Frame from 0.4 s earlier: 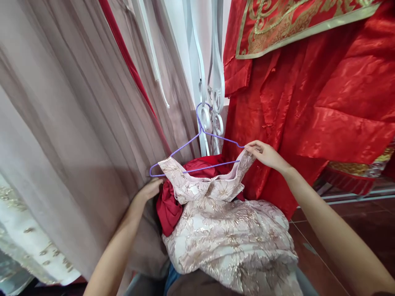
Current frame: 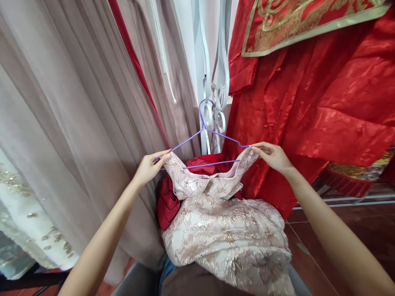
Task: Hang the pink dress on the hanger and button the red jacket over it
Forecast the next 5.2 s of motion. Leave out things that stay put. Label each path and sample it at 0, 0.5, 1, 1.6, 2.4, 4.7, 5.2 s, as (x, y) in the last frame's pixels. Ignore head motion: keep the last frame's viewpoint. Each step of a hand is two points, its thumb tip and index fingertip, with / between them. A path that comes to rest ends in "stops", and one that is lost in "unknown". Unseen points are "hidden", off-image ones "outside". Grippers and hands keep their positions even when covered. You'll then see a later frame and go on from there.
red velvet jacket: (173, 196) (173, 196) (173, 196) (173, 196) (173, 196) (167, 201) (179, 190)
pink brocade dress: (221, 222) (220, 223) (222, 230) (220, 224) stops
left hand: (169, 157)/(171, 153) (152, 159)/(153, 163) (159, 181)/(160, 184) (175, 150)/(175, 152) (173, 148)/(173, 151) unknown
right hand: (252, 150)/(250, 149) (256, 151)/(257, 152) (266, 172)/(265, 173) (270, 158)/(270, 159) (273, 157)/(273, 160) (233, 172)/(232, 172) unknown

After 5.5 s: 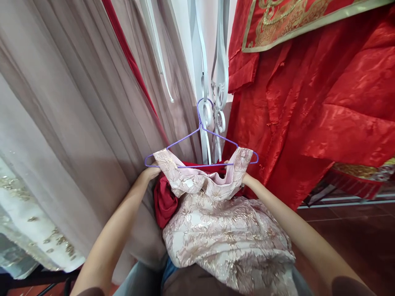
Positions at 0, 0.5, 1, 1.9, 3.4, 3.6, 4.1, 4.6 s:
red velvet jacket: (187, 182) (201, 168) (207, 157) (208, 169) (206, 172) stops

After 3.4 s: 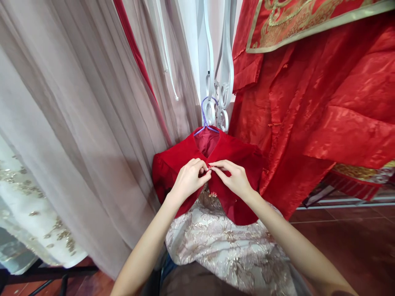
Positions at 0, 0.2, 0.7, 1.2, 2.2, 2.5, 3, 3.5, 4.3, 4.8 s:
left hand: (209, 173)/(207, 174) (209, 174)/(209, 175) (209, 174)/(212, 176) (208, 172)/(210, 174) (210, 172)/(210, 174) (208, 172)/(209, 172) (207, 180)/(216, 180) (208, 198)/(207, 195) (186, 188)/(183, 190) (191, 193)/(189, 188)
right hand: (215, 170)/(209, 167) (216, 170)/(211, 166) (217, 170)/(212, 166) (216, 170)/(211, 166) (217, 171)/(211, 167) (215, 173)/(213, 163) (226, 184)/(230, 192) (209, 201)/(212, 193) (194, 194)/(191, 189) (196, 190)/(192, 187)

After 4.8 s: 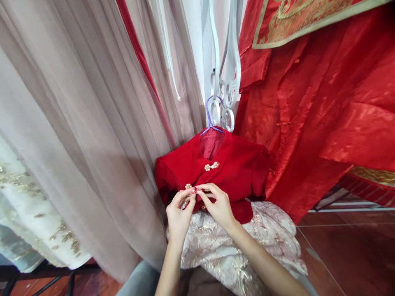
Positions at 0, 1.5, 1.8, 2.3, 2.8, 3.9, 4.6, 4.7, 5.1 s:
left hand: (195, 196)/(193, 191) (198, 201)/(198, 200) (205, 209)/(204, 208) (194, 209)/(191, 207) (200, 212)/(196, 208) (202, 213)/(200, 208) (201, 212)/(202, 208) (202, 212)/(202, 208) (204, 210)/(200, 206)
right hand: (200, 193)/(196, 190) (209, 201)/(206, 195) (208, 216)/(211, 209) (211, 210)/(212, 206) (203, 211)/(204, 207) (206, 209)/(201, 202) stops

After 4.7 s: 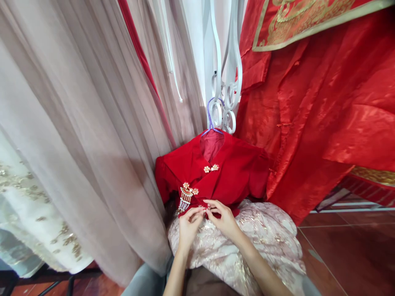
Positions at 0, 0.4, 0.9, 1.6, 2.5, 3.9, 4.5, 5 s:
left hand: (204, 214)/(204, 209) (207, 212)/(202, 208) (154, 206)/(157, 206) (200, 214)/(202, 210) (204, 214)/(203, 213) (193, 197)/(193, 193) (194, 187)/(189, 188) (214, 172)/(213, 168)
right hand: (207, 212)/(203, 203) (209, 211)/(204, 203) (265, 190)/(264, 188) (213, 212)/(206, 208) (208, 213)/(206, 210) (219, 222)/(216, 217) (219, 224)/(217, 221) (225, 227)/(224, 223)

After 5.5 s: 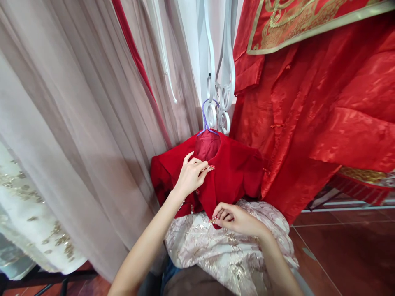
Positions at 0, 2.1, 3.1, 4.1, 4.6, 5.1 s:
red velvet jacket: (207, 176) hidden (169, 206) stops
pink brocade dress: (227, 245) (225, 223) (224, 226) (229, 229) stops
purple wire hanger: (207, 130) (207, 130) (207, 130) (212, 142) (207, 141) (208, 141)
right hand: (214, 222)/(215, 220) (245, 151)/(243, 152) (263, 151)/(263, 152) (274, 162)/(274, 165) (285, 159)/(285, 160) (283, 153)/(282, 155)

